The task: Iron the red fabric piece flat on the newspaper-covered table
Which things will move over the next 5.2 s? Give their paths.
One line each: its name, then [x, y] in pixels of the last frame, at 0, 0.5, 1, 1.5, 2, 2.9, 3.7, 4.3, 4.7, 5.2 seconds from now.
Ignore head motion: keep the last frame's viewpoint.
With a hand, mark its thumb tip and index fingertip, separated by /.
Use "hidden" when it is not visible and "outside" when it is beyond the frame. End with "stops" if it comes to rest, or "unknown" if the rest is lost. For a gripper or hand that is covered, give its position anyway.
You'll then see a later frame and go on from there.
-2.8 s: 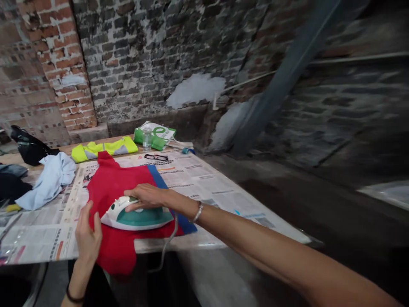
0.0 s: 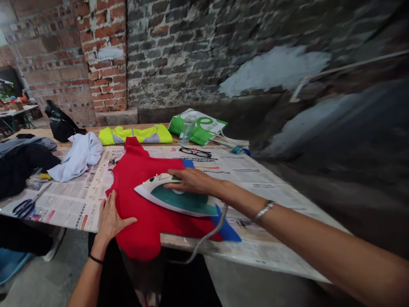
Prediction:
white and teal steam iron: [177, 197] [178, 206] [170, 209] [164, 198] [164, 190] [174, 194] [162, 187] [156, 192] [173, 192] [179, 203]
right hand: [164, 186]/[169, 183] [164, 200]/[174, 193] [155, 197]/[169, 196] [146, 184]/[160, 184] [146, 173]/[160, 176] [158, 180]/[169, 179] [143, 172]/[156, 173] [135, 179]/[148, 176] [156, 175]/[169, 176] [163, 190]/[174, 187]

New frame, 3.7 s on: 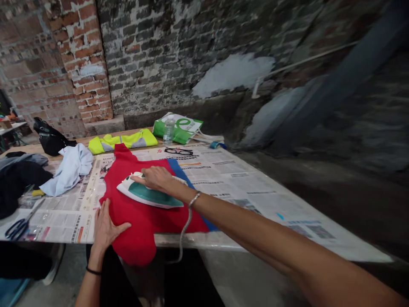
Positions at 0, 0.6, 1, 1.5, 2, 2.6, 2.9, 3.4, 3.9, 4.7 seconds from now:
white and teal steam iron: [151, 191] [146, 197] [162, 195] [169, 205] [165, 211] [161, 203] [154, 193] [152, 200] [153, 206] [162, 193]
right hand: [132, 179]/[145, 179] [125, 186]/[138, 182] [144, 181]/[157, 180] [152, 194]/[162, 190] [149, 200]/[160, 195] [143, 191]/[155, 187] [138, 180]/[149, 177] [137, 190]/[147, 185] [136, 197]/[147, 192] [144, 180]/[155, 179]

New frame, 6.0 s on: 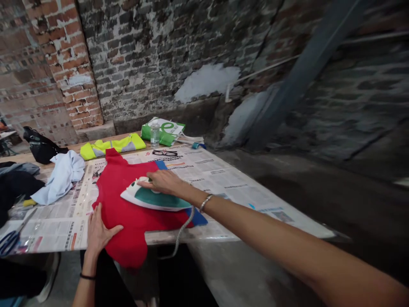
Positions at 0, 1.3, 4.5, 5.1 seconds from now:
white and teal steam iron: [155, 195] hidden [153, 186] [143, 208]

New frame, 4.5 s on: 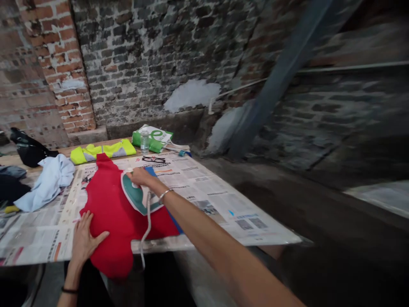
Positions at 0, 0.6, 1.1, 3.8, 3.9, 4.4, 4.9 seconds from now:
white and teal steam iron: [141, 193] [131, 215] [108, 192] [150, 199] [154, 208] [144, 198] [132, 209]
right hand: [127, 173]/[133, 180] [113, 197]/[124, 206] [96, 177]/[101, 184] [136, 179]/[144, 188] [138, 185]/[148, 196] [130, 180]/[139, 188] [121, 194]/[129, 195]

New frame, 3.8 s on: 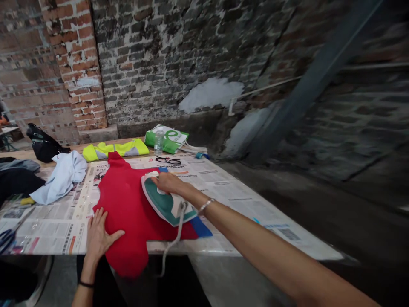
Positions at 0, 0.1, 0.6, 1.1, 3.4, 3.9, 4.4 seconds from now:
white and teal steam iron: [166, 200] [170, 209] [160, 198] [147, 208] [160, 184] [162, 221] [121, 190]
right hand: [151, 178]/[159, 188] [154, 185]/[163, 197] [146, 179]/[154, 188] [136, 192]/[144, 194] [147, 167]/[154, 169] [145, 202]/[151, 199] [108, 176]/[115, 178]

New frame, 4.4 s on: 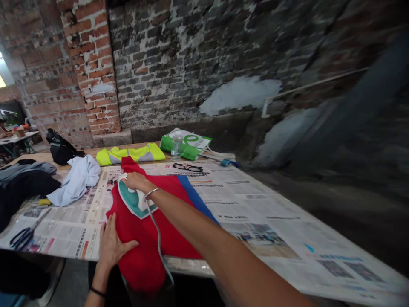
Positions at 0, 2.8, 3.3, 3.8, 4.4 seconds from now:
white and teal steam iron: [135, 195] hidden hidden hidden [170, 237]
left hand: [133, 241]/[116, 214] [122, 247]/[114, 225] [123, 247]/[114, 226] [124, 249]/[115, 226] [126, 249]/[109, 218]

